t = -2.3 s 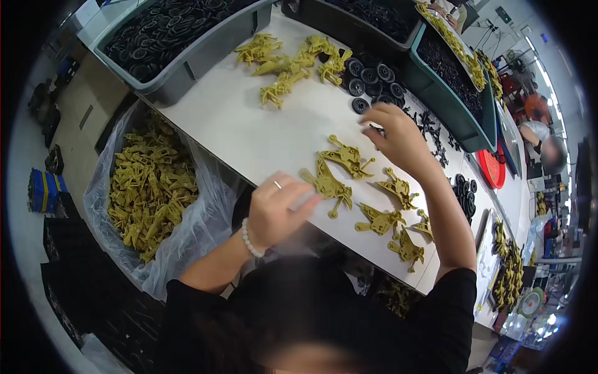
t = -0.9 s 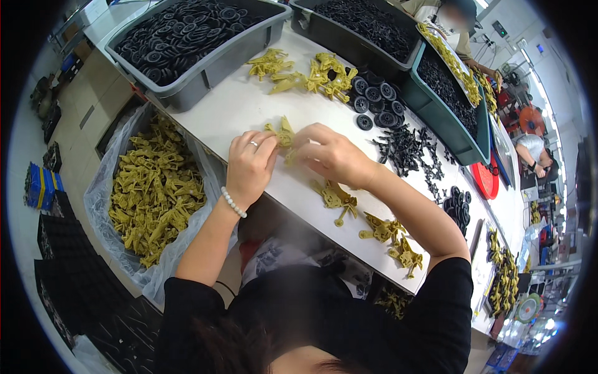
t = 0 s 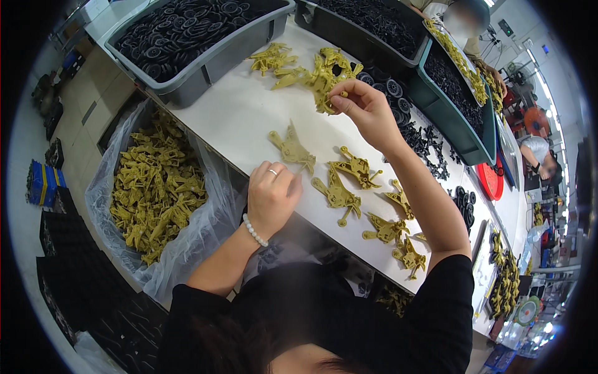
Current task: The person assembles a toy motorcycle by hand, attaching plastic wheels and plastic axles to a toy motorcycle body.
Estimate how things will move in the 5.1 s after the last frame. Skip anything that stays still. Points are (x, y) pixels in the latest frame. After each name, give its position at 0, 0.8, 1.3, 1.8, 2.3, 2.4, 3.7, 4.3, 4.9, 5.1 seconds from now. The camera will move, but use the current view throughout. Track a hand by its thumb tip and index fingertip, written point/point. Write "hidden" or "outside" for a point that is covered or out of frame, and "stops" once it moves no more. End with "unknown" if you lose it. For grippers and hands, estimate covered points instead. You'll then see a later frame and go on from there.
yellow motorcycle body half: (410, 257) (410, 257) (410, 257) (413, 261) (416, 263) (417, 263) (421, 265) stops
yellow motorcycle body half: (327, 96) (300, 116) stops
small black kickstand: hidden hidden hidden hidden (430, 270) (423, 276) hidden hidden (419, 281) (419, 281)
left hand: (296, 178)/(290, 181) (328, 212)/(327, 193) (393, 274)/(408, 253) (393, 270)/(407, 254) (395, 271)/(408, 262) (397, 271)/(411, 262) (404, 276)/(414, 266) (403, 278)/(414, 269) (392, 265)/(411, 246) (367, 237)/(387, 216)
right hand: (332, 100)/(329, 98) (450, 182)/(451, 177) (449, 197)/(450, 194) (443, 185)/(445, 175) (429, 275)/(432, 270) (419, 282)/(424, 278) (412, 286)/(418, 280) (412, 290)/(417, 283) (449, 205)/(452, 199) (436, 189)/(438, 184)

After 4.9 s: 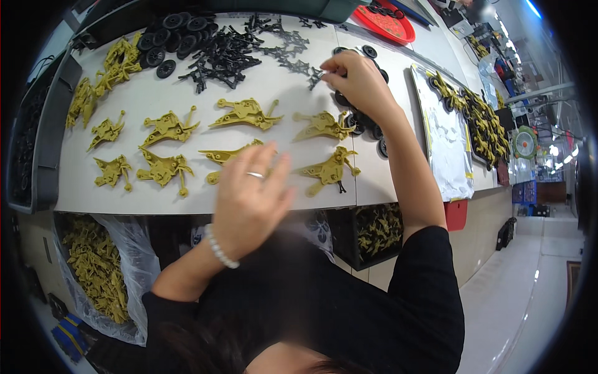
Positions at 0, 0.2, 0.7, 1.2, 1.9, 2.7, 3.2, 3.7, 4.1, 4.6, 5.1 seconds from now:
yellow motorcycle body half: (227, 157) (242, 161) (254, 155) (254, 159) (258, 154) (251, 157) stops
yellow motorcycle body half: (163, 168) (163, 168) (163, 168) (163, 168) (163, 168) (173, 177) (192, 180) (196, 178) (195, 173) (187, 174) (187, 174)
small black kickstand: hidden hidden (313, 117) (268, 169) (267, 173) stops
small black kickstand: hidden hidden hidden hidden hidden (299, 78) (209, 186) (204, 189) (201, 192) (197, 194) (197, 194)
left hand: (285, 193)/(285, 157) (231, 182)/(228, 147) (244, 183)/(245, 159) (255, 182)/(251, 161) (253, 179)/(252, 158) (176, 198)/(171, 172) (183, 200)/(183, 177) (198, 202)/(188, 175) (198, 198)/(186, 174) (188, 211)/(159, 156) (123, 196)/(118, 167)
right hand: (326, 75)/(327, 66) (304, 69)/(307, 63) (318, 120)/(315, 108) (283, 170)/(278, 160) (279, 177)/(273, 169) (304, 88)/(298, 79) (215, 191)/(204, 179) (210, 199)/(193, 189) (214, 201)/(198, 190) (306, 60)/(308, 54) (317, 45)/(314, 42)

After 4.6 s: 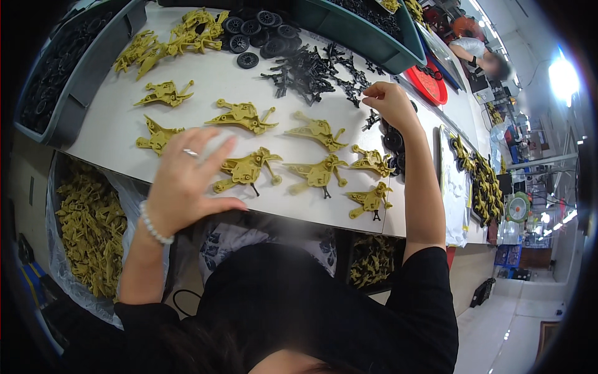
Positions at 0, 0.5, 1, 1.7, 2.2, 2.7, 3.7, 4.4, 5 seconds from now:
yellow motorcycle body half: (161, 138) (171, 142) (176, 149) (181, 159) (184, 157) (185, 159) (171, 143) stops
small black kickstand: hidden (376, 97) (268, 165) (221, 172) (193, 177) (184, 178) (159, 166) stops
black spoked toy wheel: hidden hidden hidden hidden hidden hidden (412, 161) (394, 135) (396, 213)
left hand: (239, 205)/(230, 142) (160, 168)/(167, 136) (165, 171)/(171, 147) (174, 182)/(173, 162) (181, 181)/(175, 161) (182, 183)/(177, 163) (253, 207)/(274, 180) (291, 115)/(295, 97) (235, 47)/(236, 36)
right hand: (365, 100)/(367, 95) (378, 90)/(375, 86) (281, 170)/(279, 161) (202, 182)/(189, 174) (204, 172)/(197, 165) (197, 178)/(191, 170) (407, 162)/(412, 149) (391, 141)/(392, 123) (388, 226)/(399, 200)

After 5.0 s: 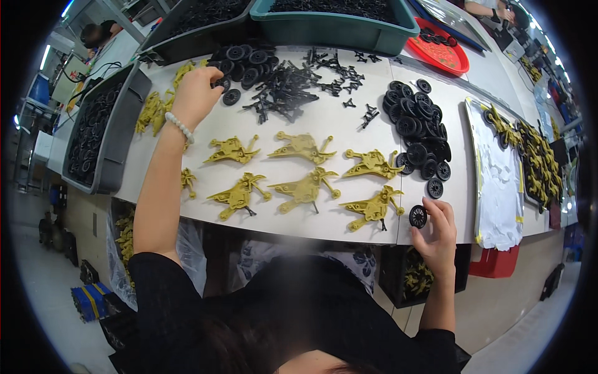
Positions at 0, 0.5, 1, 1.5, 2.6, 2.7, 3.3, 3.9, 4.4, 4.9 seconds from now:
black spoked toy wheel: (418, 217) (409, 211) (411, 211) (401, 212) (387, 231) stops
black spoked toy wheel: (221, 84) (221, 93) (349, 229) (349, 217) hidden hidden hidden hidden hidden hidden
black toy handlebar: (369, 116) (369, 116) (369, 116) (369, 116) (372, 142) (370, 144) (370, 136) (378, 197) (376, 201) (375, 201)
left hand: (220, 88)/(219, 77) (223, 101)/(220, 89) (338, 244)/(353, 216) (340, 233)/(354, 210) (353, 236)/(363, 208) (354, 234)/(363, 207) (347, 234)/(359, 217) unknown
right hand: (414, 232)/(423, 201) (405, 226)/(413, 195) (406, 228)/(410, 196) (397, 228)/(400, 201) (374, 123)/(371, 119) (377, 126)/(374, 121) (378, 137)/(375, 132) (387, 201)/(381, 195) (385, 203)/(378, 197) (384, 205)/(378, 195)

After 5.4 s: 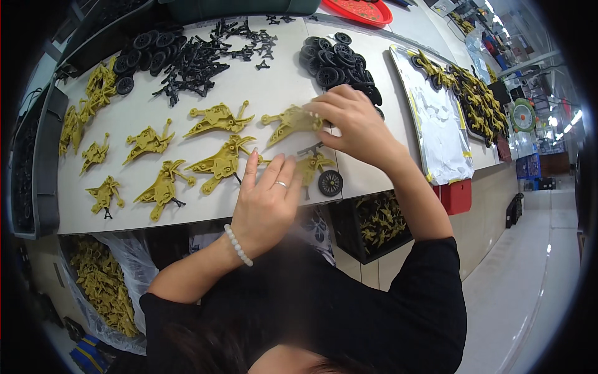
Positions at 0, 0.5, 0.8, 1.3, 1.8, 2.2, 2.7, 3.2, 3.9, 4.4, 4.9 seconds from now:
yellow motorcycle body half: (310, 166) (309, 174) (303, 167) (303, 168) (302, 168) (303, 170) (313, 168) (315, 178) (308, 188) (296, 156) (297, 160)
yellow motorcycle body half: (295, 121) (311, 160) (306, 157) (306, 157) (305, 157) (304, 163) (313, 175) (313, 186) (308, 195) (295, 166) (296, 166)
small black kickstand: (306, 194) (306, 194) (307, 184) (308, 185) (308, 185) (309, 188) hidden hidden hidden hidden (318, 178)
black spoked toy wheel: (330, 183) (330, 183) (334, 170) (333, 168) (331, 167) (333, 167) (357, 163) (356, 171) (355, 180) (340, 151) (343, 154)
black toy handlebar: (310, 150) (310, 150) (311, 137) (309, 137) (308, 137) (309, 139) (345, 152) (347, 165) (330, 163) (274, 142) (286, 144)
left hand: (289, 192)/(294, 174) (285, 179)/(298, 140) (285, 180)/(293, 150) (285, 179)/(290, 152) (286, 179)/(290, 154) (288, 181)/(292, 156) (307, 189)/(295, 152) (308, 196)/(300, 171) (307, 207)/(303, 184) (286, 184)/(285, 162) (296, 186)/(293, 166)
right hand: (321, 128)/(309, 111) (328, 148)/(312, 148) (328, 150)/(319, 134) (326, 161)/(324, 140) (325, 158)/(325, 141) (311, 158)/(324, 147) (334, 171)/(344, 151) (333, 180)/(327, 165) (321, 193)/(317, 173) (308, 188)/(311, 164) (335, 177)/(336, 144)

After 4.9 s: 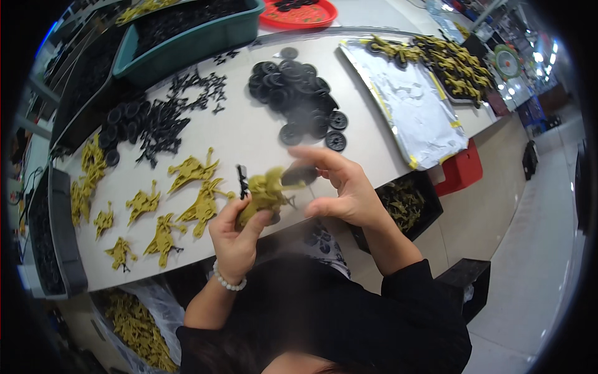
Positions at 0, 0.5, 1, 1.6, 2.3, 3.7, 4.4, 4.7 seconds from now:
yellow motorcycle body half: (262, 192) (316, 155) (373, 46) hidden hidden hidden hidden hidden
yellow motorcycle body half: (203, 208) (203, 208) (203, 208) (203, 208) (247, 199) (248, 212) stops
yellow motorcycle body half: (266, 196) (321, 159) (375, 47) hidden hidden hidden hidden hidden
small black kickstand: (219, 218) (219, 218) (219, 218) (219, 218) (254, 222) (252, 232) stops
black spoked toy wheel: (299, 176) (356, 137) hidden hidden hidden hidden hidden hidden
black toy handlebar: hidden hidden hidden hidden hidden (245, 146) (248, 187) (249, 192)
left hand: (268, 216)/(263, 197) (296, 215)/(272, 166) (278, 225)/(269, 195) (254, 234)/(241, 217) (240, 224)/(235, 206) (244, 232)/(231, 205) (242, 229)/(233, 207) (241, 229)/(235, 208)
right hand: (295, 201)/(292, 167) (345, 145)/(334, 128) (376, 42)/(374, 45) (339, 86)/(339, 73) (243, 103)/(241, 96) (254, 152)/(258, 142) (256, 188)/(252, 184) (259, 193)/(257, 186)

